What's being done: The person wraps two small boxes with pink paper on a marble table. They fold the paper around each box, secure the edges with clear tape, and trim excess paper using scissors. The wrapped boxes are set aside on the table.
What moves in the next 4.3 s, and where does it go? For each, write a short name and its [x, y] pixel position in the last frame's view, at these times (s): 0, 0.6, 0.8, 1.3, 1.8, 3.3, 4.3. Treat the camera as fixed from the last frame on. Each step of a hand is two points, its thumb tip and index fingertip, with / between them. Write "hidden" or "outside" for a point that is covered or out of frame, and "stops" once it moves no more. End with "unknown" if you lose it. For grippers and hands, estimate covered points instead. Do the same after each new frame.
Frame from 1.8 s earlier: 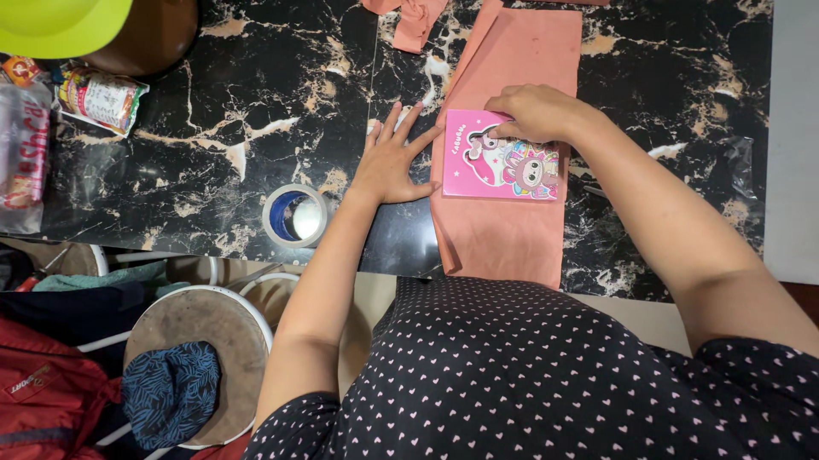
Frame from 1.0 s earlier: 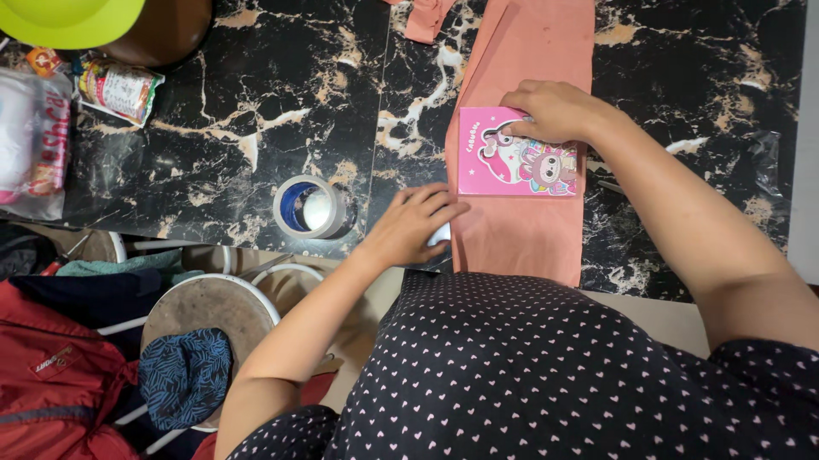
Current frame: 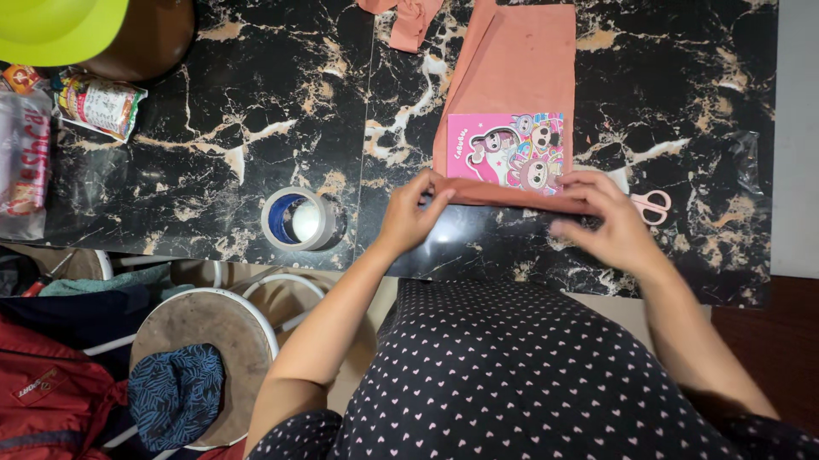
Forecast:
pink cartoon-printed box: [504, 153] [504, 128] [503, 125] [504, 117] [506, 111] hidden hidden
left hand: [451, 190]/[442, 185] [448, 141]/[445, 134] [447, 137]/[442, 138] [447, 124]/[445, 124] [451, 111]/[445, 114] [521, 165]/[497, 111] [531, 166]/[518, 113]
right hand: [555, 236]/[557, 186] [551, 150]/[549, 135] [550, 149]/[549, 134] [551, 137]/[557, 140] [553, 121]/[553, 121] [551, 121]/[565, 125] [439, 37]/[444, 12]

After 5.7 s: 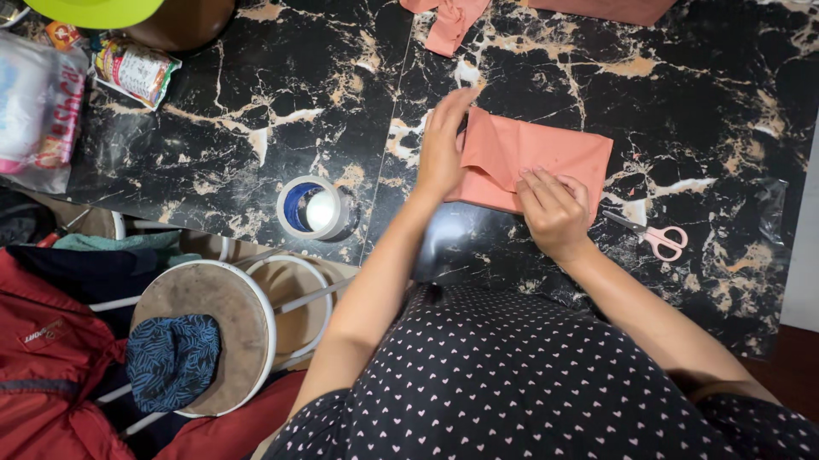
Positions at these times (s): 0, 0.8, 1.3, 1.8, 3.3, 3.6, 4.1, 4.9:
pink cartoon-printed box: hidden hidden hidden [517, 132] [696, 109] [618, 95] [515, 139] [512, 144]
salmon-pink wrapping paper sheet: [531, 162] [531, 169] [537, 138] [542, 135] [510, 145] [503, 144] [512, 151] [510, 146]
left hand: [468, 135]/[473, 102] [491, 193]/[488, 183] [505, 204]/[511, 173] [486, 158]/[485, 150] [533, 164]/[510, 146] [458, 159]/[440, 146] [447, 166]/[440, 167] [440, 217]/[429, 201]
right hand: [527, 192]/[523, 181] [548, 152]/[552, 155] [579, 84]/[587, 87] [552, 135]/[553, 124] [713, 103]/[705, 99] [641, 92]/[636, 85] [532, 123]/[545, 102] [526, 128]/[536, 102]

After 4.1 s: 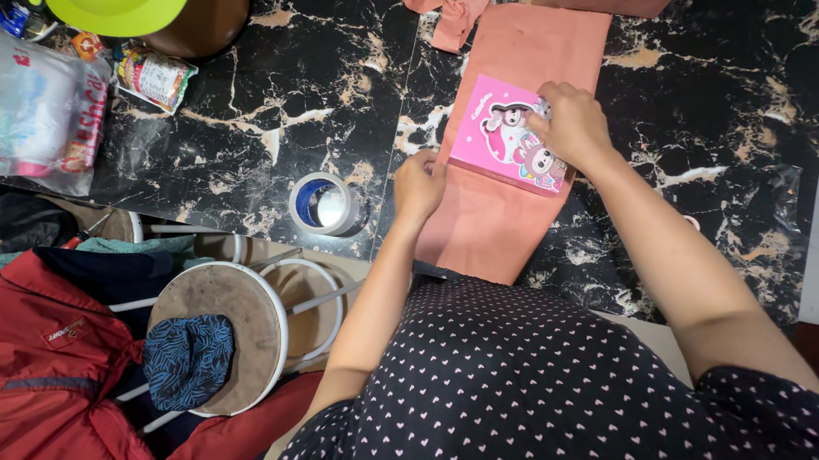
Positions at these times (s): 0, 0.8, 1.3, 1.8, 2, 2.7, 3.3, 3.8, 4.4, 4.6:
pink cartoon-printed box: [514, 135] [511, 139] [522, 148] [522, 148] [522, 145] [531, 111] hidden hidden hidden hidden
salmon-pink wrapping paper sheet: [512, 147] [510, 142] [526, 117] [519, 133] [523, 121] [525, 112] stops
left hand: [448, 164]/[442, 165] [443, 214]/[431, 199] [450, 204]/[448, 160] [456, 199]/[456, 189] [461, 182]/[463, 167] [473, 123]/[477, 102] [473, 116]/[474, 106] [472, 111]/[468, 92] [554, 183]/[534, 118] [554, 182]/[536, 119]
right hand: [531, 119]/[544, 97] [525, 123]/[534, 98] [553, 216]/[567, 190] [575, 226]/[571, 214] [574, 200]/[572, 189] [572, 140]/[584, 147] [575, 139]/[588, 150] [577, 142]/[588, 152] [574, 139]/[585, 150] [573, 138]/[585, 139]

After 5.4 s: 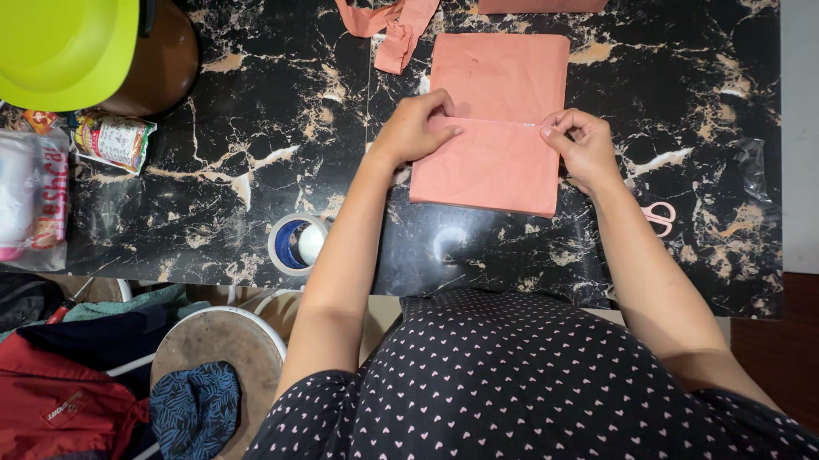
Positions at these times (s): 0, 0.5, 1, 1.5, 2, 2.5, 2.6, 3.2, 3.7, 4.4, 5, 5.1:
salmon-pink wrapping paper sheet: [491, 124] [492, 124] [492, 124] [482, 120] [480, 121] [473, 122] [464, 125] [470, 151] stops
clear tape roll with blue core: [298, 244] [298, 244] [298, 244] [298, 244] [298, 244] [298, 244] [298, 244] [292, 240] [331, 305] [535, 368] [568, 362] [571, 363]
left hand: [457, 132]/[445, 114] [443, 127]/[432, 118] [438, 117]/[429, 123] [525, 188]/[503, 126] [522, 180]/[496, 119] [522, 177]/[492, 114] [520, 173]/[486, 109] [330, 248]/[311, 236] [383, 311]/[366, 285] [557, 361]/[526, 330] [583, 338]/[541, 298] [584, 338]/[543, 299]
right hand: [542, 134]/[554, 140] [542, 132]/[554, 139] [542, 131]/[553, 138] [537, 131]/[547, 137] [524, 129]/[532, 123] [635, 148]/[626, 143] [646, 165]/[645, 161] [537, 217]/[547, 206] [382, 285]/[382, 274] [561, 313]/[564, 304] [563, 295]/[569, 269] [562, 294]/[569, 270]

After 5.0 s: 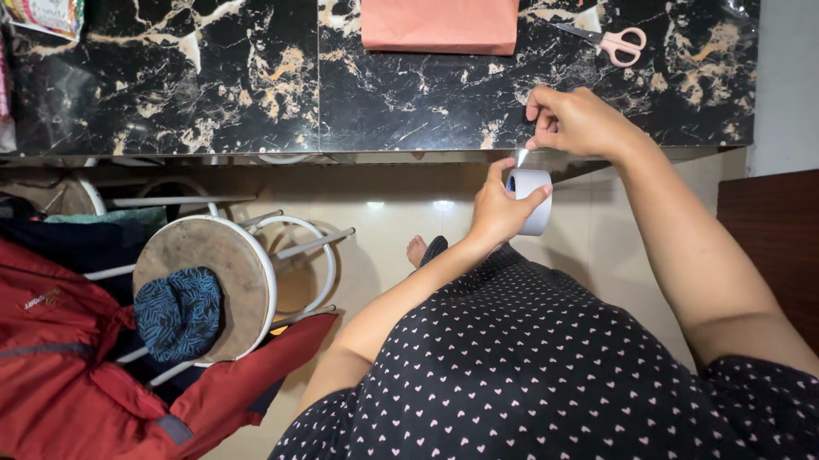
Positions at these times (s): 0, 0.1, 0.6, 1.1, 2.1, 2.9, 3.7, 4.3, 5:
clear tape roll with blue core: [529, 201] [531, 201] [523, 202] [521, 195] [500, 195] [496, 197] [498, 200] [488, 201] [438, 198]
small pink-handled scissors: [607, 42] [607, 42] [607, 42] [610, 42] [575, 118] [573, 129] [557, 147] [558, 173] [531, 152]
left hand: [549, 190]/[510, 162] [549, 190]/[512, 163] [541, 190]/[521, 166] [540, 182]/[522, 157] [514, 170]/[503, 153] [512, 173]/[502, 159] [513, 175]/[505, 160] [503, 187]/[505, 170] [453, 184]/[444, 158]
right hand: [530, 147]/[536, 117] [529, 148]/[536, 119] [560, 135]/[578, 98] [622, 59]/[632, 43] [572, 133]/[580, 133] [586, 141]/[600, 124] [570, 151]/[589, 150] [568, 186]/[588, 175] [532, 166]/[556, 150]

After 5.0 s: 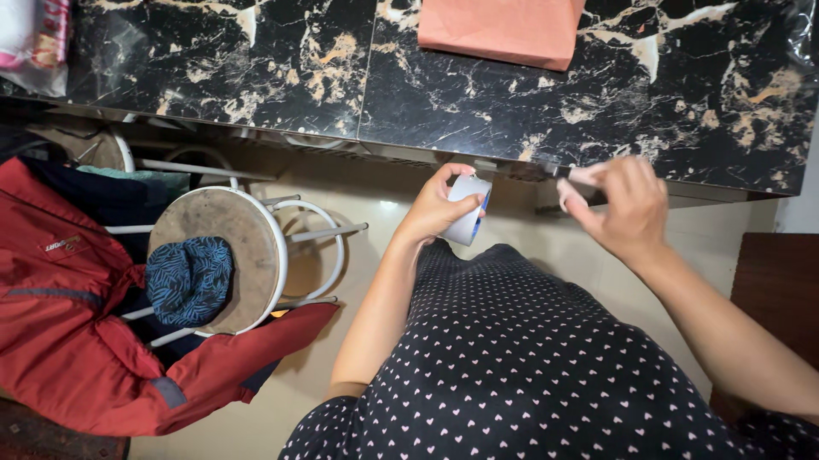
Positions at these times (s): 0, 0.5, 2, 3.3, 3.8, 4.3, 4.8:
clear tape roll with blue core: [466, 210] [454, 200] [450, 211] [403, 207] [399, 199] stops
small pink-handled scissors: [566, 178] [460, 138] [523, 166] [511, 156] [405, 133] [405, 123] [410, 116]
left hand: [481, 200]/[475, 173] [471, 193]/[462, 164] [468, 185]/[460, 175] [419, 188]/[413, 177] [418, 185]/[411, 170] [420, 170]/[413, 160] [416, 170]/[408, 160]
right hand: [563, 192]/[589, 180] [475, 156]/[482, 136] [531, 173]/[549, 161] [500, 185]/[526, 177] [414, 153]/[426, 129] [421, 140]/[424, 107] [418, 145]/[433, 106]

